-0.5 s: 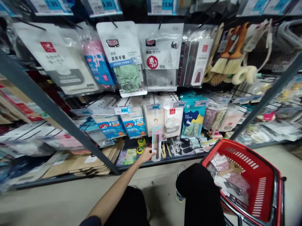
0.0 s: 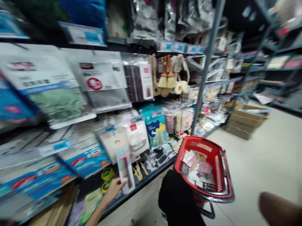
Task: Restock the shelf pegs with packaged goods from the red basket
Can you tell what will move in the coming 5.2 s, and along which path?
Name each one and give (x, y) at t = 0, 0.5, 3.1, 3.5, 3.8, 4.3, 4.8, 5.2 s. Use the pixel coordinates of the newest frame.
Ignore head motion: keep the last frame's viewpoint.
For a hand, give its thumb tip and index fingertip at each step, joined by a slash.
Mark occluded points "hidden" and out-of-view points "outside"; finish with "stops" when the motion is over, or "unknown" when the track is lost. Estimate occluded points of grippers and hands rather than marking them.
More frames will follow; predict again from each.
comb in pink and blue packaging: (126, 170) hidden hidden hidden hidden (203, 171) stops
pack of pink sleeve covers: (204, 168) (204, 168) hidden hidden (200, 141) (148, 149) (138, 163) (134, 165)

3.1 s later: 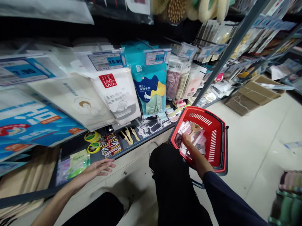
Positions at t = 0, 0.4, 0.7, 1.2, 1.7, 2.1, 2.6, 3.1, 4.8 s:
pack of pink sleeve covers: hidden hidden (206, 114) (124, 126) (111, 141) (110, 144) (127, 164) (118, 156) (115, 163)
left hand: (113, 161)/(115, 161) (119, 160)/(121, 159) (117, 161)/(121, 158) (91, 167)/(105, 152) (72, 166)/(85, 157) (81, 163)/(88, 155) (104, 176)/(115, 166) (100, 164)/(110, 161) (86, 159)/(110, 149)

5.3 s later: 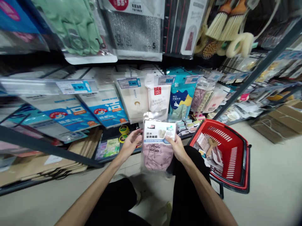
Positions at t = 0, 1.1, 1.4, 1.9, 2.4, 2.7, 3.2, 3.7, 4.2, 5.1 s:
pack of pink sleeve covers: (158, 144) (145, 143) (142, 147) (158, 149) (212, 113) (208, 103) (199, 99) stops
left hand: (143, 136)/(143, 132) (135, 129)/(134, 130) (139, 135)/(141, 134) (146, 142)/(146, 141) (147, 138)/(146, 140) (154, 138)/(152, 142) (161, 142)/(161, 147) (159, 143)/(160, 148) stops
right hand: (166, 136)/(164, 131) (160, 146)/(160, 146) (159, 143)/(160, 136) (169, 133)/(168, 132) (222, 100)/(221, 103) (213, 89)/(211, 91) (212, 82)/(210, 83) (212, 81)/(212, 83) (214, 81)/(214, 83) (198, 92)/(209, 86)

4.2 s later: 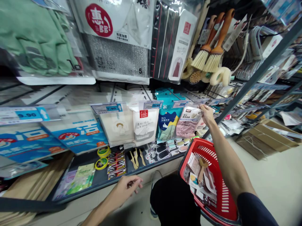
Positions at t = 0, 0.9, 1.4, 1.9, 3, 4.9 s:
left hand: (141, 179)/(143, 185) (142, 181)/(143, 186) (141, 184)/(142, 189) (141, 184)/(143, 189) (142, 188)/(144, 192) (139, 184)/(137, 187)
right hand: (200, 105)/(200, 106) (186, 114)/(196, 109) (182, 115)/(197, 110) (178, 111)/(192, 105) unknown

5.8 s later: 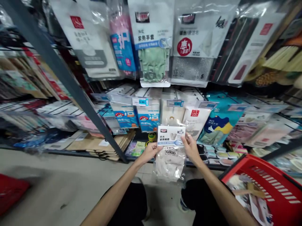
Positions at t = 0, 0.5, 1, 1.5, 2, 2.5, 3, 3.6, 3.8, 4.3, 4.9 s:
pack of beige sleeve covers: (170, 153) (172, 149) (171, 141) (168, 138) (167, 139) (169, 140) (175, 146) (175, 148) (177, 146) (214, 148) (255, 134)
left hand: (164, 147)/(165, 147) (167, 151)/(169, 148) (166, 142)/(166, 140) (160, 137)/(162, 136) (159, 136)/(161, 135) (162, 138)/(163, 135) (167, 143)/(169, 142) (168, 145)/(169, 145) (167, 143)/(168, 145) (212, 139)/(207, 140) (246, 127)/(256, 118)
right hand: (181, 135)/(179, 130) (184, 135)/(182, 130) (182, 139)/(181, 135) (177, 145)/(176, 138) (176, 146)/(175, 142) (180, 142)/(178, 141) (186, 137)/(187, 138) (187, 137)/(187, 136) (187, 136)/(187, 136) (230, 135)/(230, 131) (262, 123)/(278, 115)

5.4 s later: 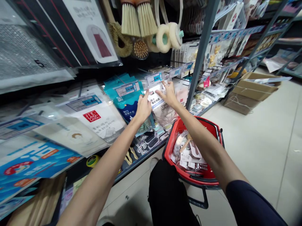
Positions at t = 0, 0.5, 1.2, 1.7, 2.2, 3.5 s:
pack of beige sleeve covers: (160, 104) (159, 103) (159, 107) (157, 100) (153, 102) (151, 101)
left hand: (150, 102)/(149, 90) (150, 103)/(150, 90) (148, 104)/(147, 92) (149, 107)/(148, 90) (159, 100)/(163, 94) (142, 129)/(144, 115)
right hand: (155, 92)/(160, 81) (157, 92)/(163, 78) (155, 88)/(159, 83) (159, 81)/(162, 81) (159, 80)/(163, 80) (145, 109)/(147, 98)

